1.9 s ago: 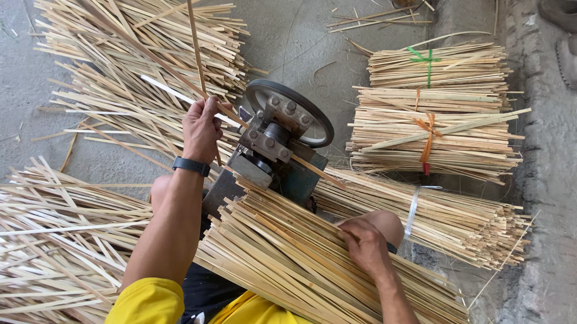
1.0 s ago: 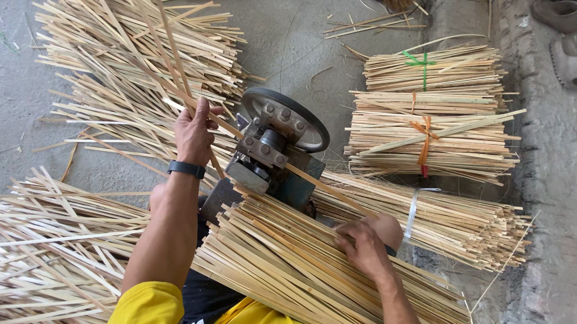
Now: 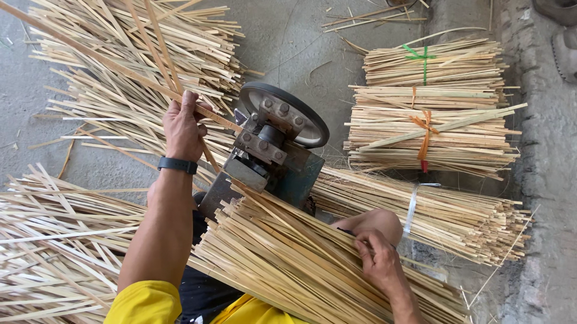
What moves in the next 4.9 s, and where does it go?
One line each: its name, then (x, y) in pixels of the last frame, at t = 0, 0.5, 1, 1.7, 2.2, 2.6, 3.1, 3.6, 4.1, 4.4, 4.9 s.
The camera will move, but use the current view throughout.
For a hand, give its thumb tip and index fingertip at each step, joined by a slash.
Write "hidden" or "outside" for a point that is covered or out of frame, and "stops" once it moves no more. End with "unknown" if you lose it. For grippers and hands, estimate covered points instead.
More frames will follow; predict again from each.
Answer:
bunch of thin split bamboo strips: (169, 67) (137, 65) (165, 67) (176, 67) (120, 59) (168, 67) (182, 69) (160, 72) (188, 70) (182, 69) (138, 65)
flat bamboo strip: hidden hidden (414, 230) (203, 106) hidden hidden hidden hidden hidden hidden hidden
flat bamboo strip: hidden hidden hidden hidden (419, 237) (335, 187) hidden hidden hidden hidden hidden
flat bamboo strip: hidden hidden hidden hidden hidden hidden (378, 233) (358, 200) (195, 100) hidden hidden
left hand: (187, 91)/(196, 97) (164, 88)/(177, 89) (192, 94)/(199, 105) (198, 94)/(205, 102) (152, 87)/(169, 97) (200, 99)/(203, 106) (205, 94)/(211, 105) (191, 95)/(195, 105) (209, 94)/(213, 103) (202, 91)/(210, 99) (167, 89)/(181, 95)
right hand: (355, 244)/(355, 238) (352, 244)/(350, 238) (390, 225)/(388, 220) (361, 238)/(359, 239) (409, 234)/(408, 232) (370, 214)/(382, 199) (390, 241)/(388, 238) (379, 218)/(382, 209) (353, 243)/(354, 240) (358, 245)/(357, 242) (417, 244)/(413, 244)

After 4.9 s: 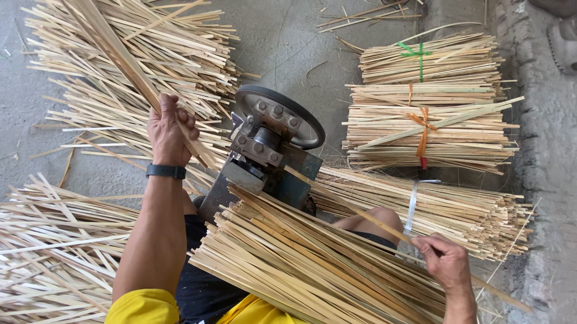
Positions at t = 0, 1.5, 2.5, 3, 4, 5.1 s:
bunch of thin split bamboo strips: (131, 72) (138, 73) (127, 76) (162, 77) (147, 75) (159, 74)
flat bamboo strip: hidden hidden (406, 227) (249, 141) hidden hidden
left hand: (160, 94)/(175, 100) (169, 99)/(175, 108) (151, 96)/(167, 99) (190, 101)/(197, 110) (175, 95)/(180, 104) (187, 93)/(192, 101)
right hand: (417, 242)/(413, 243) (349, 208)/(349, 200) (368, 213)/(367, 207) (333, 235)/(334, 229) (361, 197)/(360, 190) (349, 233)/(346, 229)

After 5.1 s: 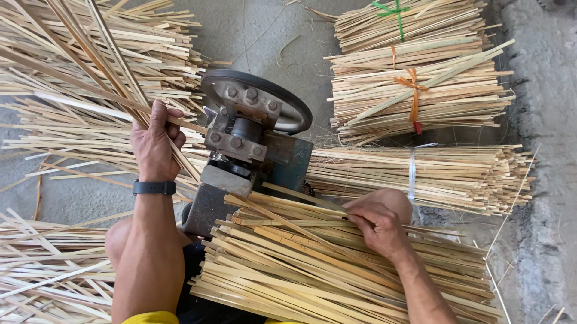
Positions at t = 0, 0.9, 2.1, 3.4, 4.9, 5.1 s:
bunch of thin split bamboo strips: (119, 86) (109, 85) (109, 87) (80, 94) (92, 86) (107, 85)
left hand: (155, 101)/(162, 109) (153, 102)/(158, 110) (164, 104)/(156, 103) (134, 106)/(129, 109) (149, 107)/(142, 110) (156, 104)/(156, 107)
right hand: (351, 217)/(347, 213) (342, 217)/(341, 213) (343, 212)/(348, 203) (368, 193)/(370, 189) (342, 210)/(341, 202) (350, 222)/(348, 221)

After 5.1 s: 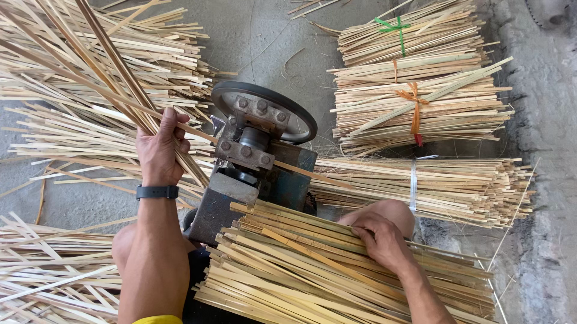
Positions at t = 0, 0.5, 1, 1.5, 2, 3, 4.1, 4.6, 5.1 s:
bunch of thin split bamboo strips: (122, 90) (98, 87) (113, 91) (110, 87) (101, 88) (96, 89) (96, 87) (127, 87) (100, 85)
flat bamboo strip: hidden (413, 210) (251, 154) hidden hidden hidden hidden hidden hidden
flat bamboo strip: hidden hidden hidden (422, 217) (252, 155) hidden hidden hidden hidden
flat bamboo strip: hidden hidden hidden hidden hidden hidden (365, 203) (181, 132) hidden
left hand: (168, 109)/(167, 112) (137, 108)/(143, 115) (164, 112)/(156, 112) (153, 109)/(156, 114) (161, 111)/(154, 114) (156, 112)/(145, 113) (156, 112)/(148, 111) (174, 114)/(170, 113) (141, 111)/(144, 118)
right hand: (354, 231)/(353, 229) (366, 202)/(366, 195) (342, 227)/(342, 223) (378, 209)/(378, 203) (340, 241)/(338, 228) (342, 217)/(341, 211) (353, 208)/(350, 200) (361, 239)/(358, 233) (387, 226)/(381, 224)

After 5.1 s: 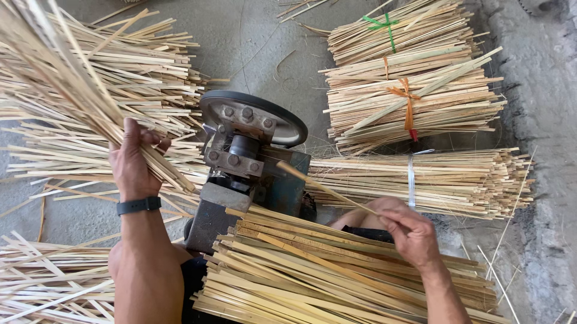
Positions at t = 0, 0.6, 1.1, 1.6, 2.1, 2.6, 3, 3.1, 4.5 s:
bunch of thin split bamboo strips: (86, 99) (105, 96) (100, 97) (87, 102) (102, 101) (72, 108) (97, 97) (106, 97) (99, 96)
flat bamboo strip: (392, 221) (280, 173) (148, 132) hidden hidden hidden hidden hidden hidden
flat bamboo strip: hidden hidden (384, 226) (369, 197) (153, 138) hidden hidden hidden hidden
flat bamboo strip: hidden hidden hidden hidden (368, 236) (396, 213) (257, 167) (193, 147) hidden
flat bamboo strip: hidden hidden hidden hidden hidden (432, 260) (388, 243) (389, 241) hidden
left hand: (128, 122)/(132, 129) (157, 124)/(148, 125) (149, 122)/(149, 125) (143, 123)/(138, 126) (156, 125)/(148, 123) (114, 123)/(114, 126) (152, 123)/(146, 124) stops
right hand: (380, 221)/(374, 220) (340, 229)/(339, 220) (371, 229)/(370, 226) (342, 214)/(345, 208) (351, 237)/(348, 233) (347, 200)/(347, 192) (354, 230)/(354, 228) (360, 233)/(360, 233) (368, 229)/(363, 227)

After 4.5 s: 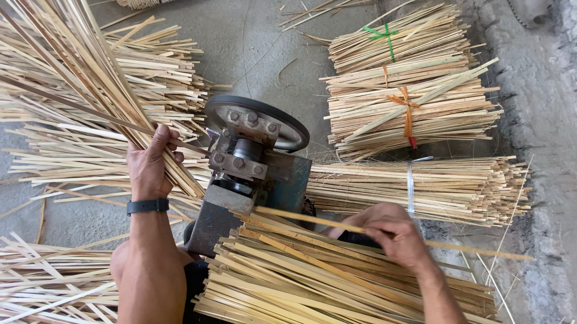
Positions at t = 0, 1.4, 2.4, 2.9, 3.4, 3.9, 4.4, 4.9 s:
bunch of thin split bamboo strips: (108, 97) (77, 100) (112, 92) (84, 96) (118, 109) outside outside outside
flat bamboo strip: hidden hidden (420, 219) (275, 171) (122, 123) hidden hidden hidden
left hand: (162, 127)/(157, 125) (125, 126)/(131, 130) (155, 124)/(149, 123) (151, 128)/(137, 124) (166, 128)/(161, 125) (8, 234)/(7, 239) outside outside
right hand: (368, 234)/(363, 232) (388, 217)/(384, 212) (400, 217)/(397, 213) (347, 225)/(347, 215) (344, 244)/(343, 243) (348, 226)/(338, 226) (338, 233)/(338, 226) (351, 234)/(353, 223)

